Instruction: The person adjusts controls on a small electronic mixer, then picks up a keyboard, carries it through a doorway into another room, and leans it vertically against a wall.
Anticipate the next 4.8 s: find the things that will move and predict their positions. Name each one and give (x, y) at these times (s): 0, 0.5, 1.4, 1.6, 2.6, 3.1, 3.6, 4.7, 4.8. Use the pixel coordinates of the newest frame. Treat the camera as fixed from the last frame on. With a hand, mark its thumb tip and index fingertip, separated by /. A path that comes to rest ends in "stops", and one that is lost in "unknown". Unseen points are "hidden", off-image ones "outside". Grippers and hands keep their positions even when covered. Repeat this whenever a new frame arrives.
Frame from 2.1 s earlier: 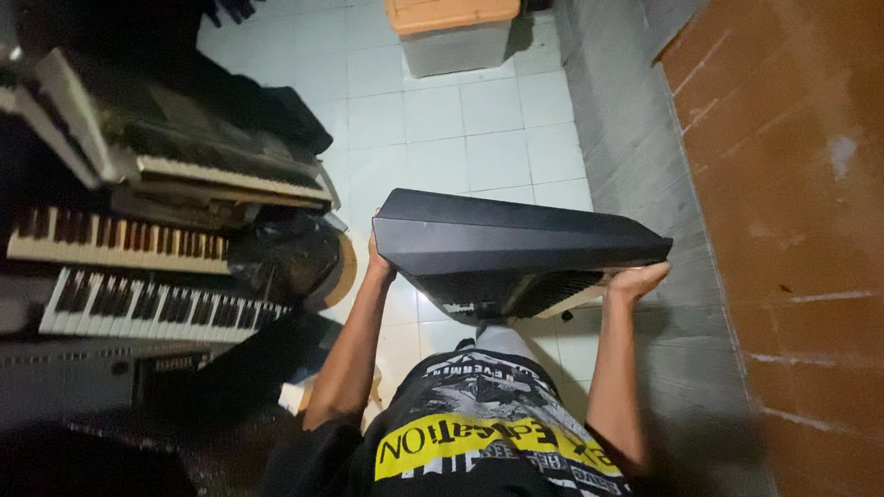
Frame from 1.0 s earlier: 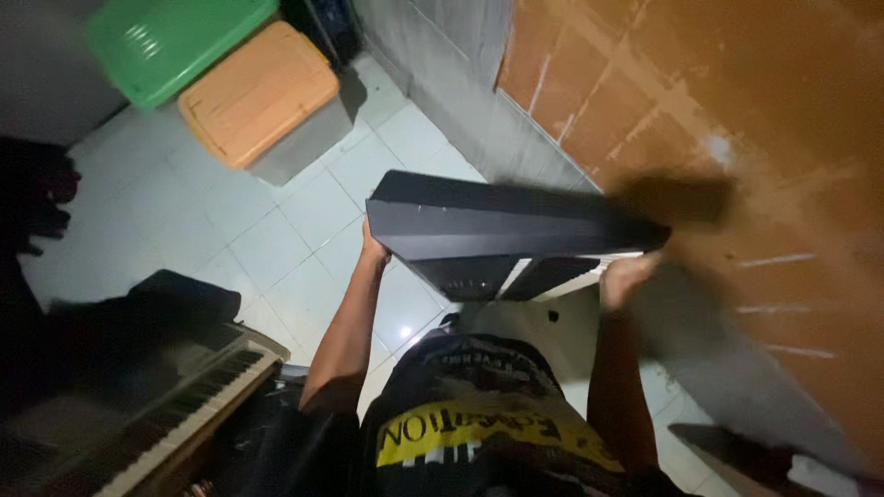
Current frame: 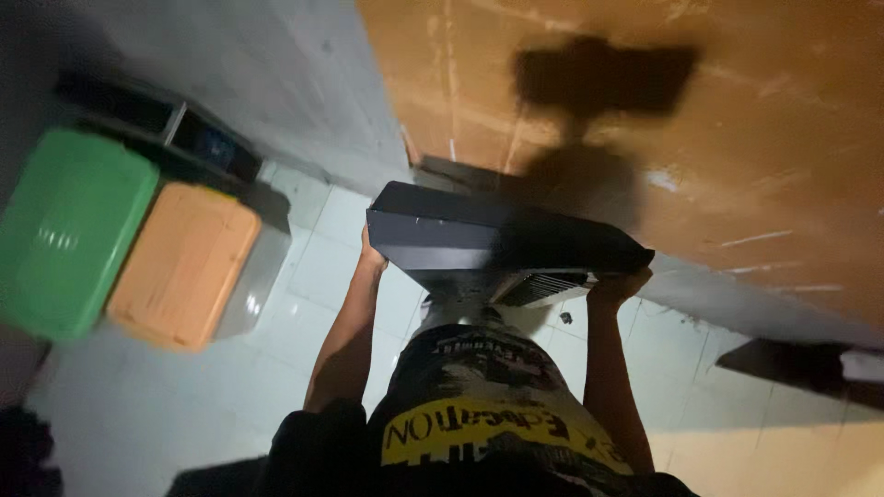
black electronic keyboard: (495, 260) (485, 249) (489, 244) (491, 242) (496, 233) (496, 222) stops
left hand: (382, 210)/(391, 202) (379, 158)/(406, 162) (387, 146)/(414, 149) (388, 149)/(411, 148) (383, 152)/(407, 148) (384, 156)/(402, 152) (387, 168)/(399, 162) (397, 177)/(390, 148) (395, 179)/(385, 143)
right hand: (641, 254)/(635, 247) (611, 258)/(621, 260) (600, 255)/(610, 252) (610, 256)/(613, 243) (608, 243)/(616, 231) (625, 227)/(610, 217) (618, 237)/(607, 220) (596, 234)/(611, 217) (586, 240)/(604, 224)

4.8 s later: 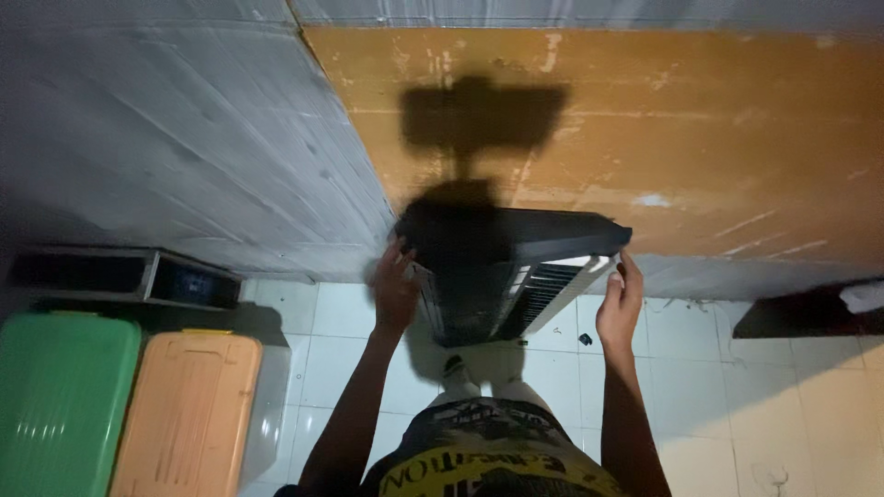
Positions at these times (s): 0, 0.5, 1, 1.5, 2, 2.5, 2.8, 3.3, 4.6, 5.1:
black electronic keyboard: (497, 273) (487, 239) (487, 239) (487, 239) (487, 239) (487, 239) (487, 239) (487, 239) hidden hidden
left hand: (418, 273)/(399, 243) (511, 326)/(510, 298) (626, 480)/(642, 447) outside outside outside outside outside outside outside
right hand: (616, 275)/(624, 255) (652, 344)/(672, 321) outside outside outside outside outside outside outside outside

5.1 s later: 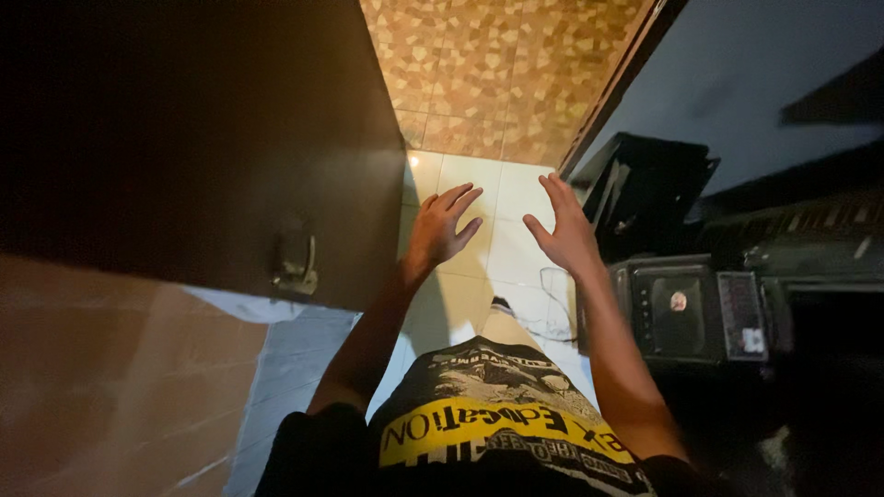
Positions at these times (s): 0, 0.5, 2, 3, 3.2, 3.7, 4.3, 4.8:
left hand: (479, 221)/(479, 189) (527, 161)/(527, 129) outside outside outside outside outside outside
right hand: (525, 217)/(543, 176) (557, 157)/(572, 118) outside outside outside outside outside outside

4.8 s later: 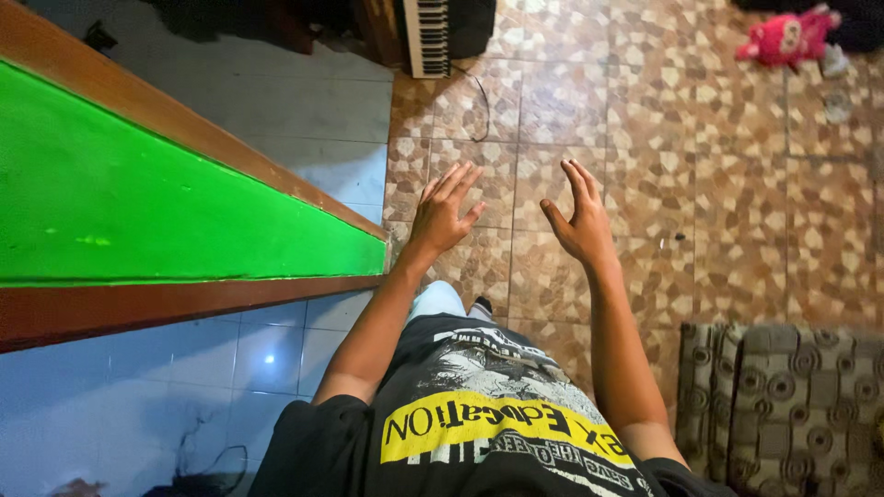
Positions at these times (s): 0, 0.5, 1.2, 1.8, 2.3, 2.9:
left hand: (482, 205)/(480, 167) (463, 122)/(455, 85) (411, 7)/outside outside outside outside
right hand: (543, 201)/(565, 161) (523, 101)/(539, 59) outside outside outside outside

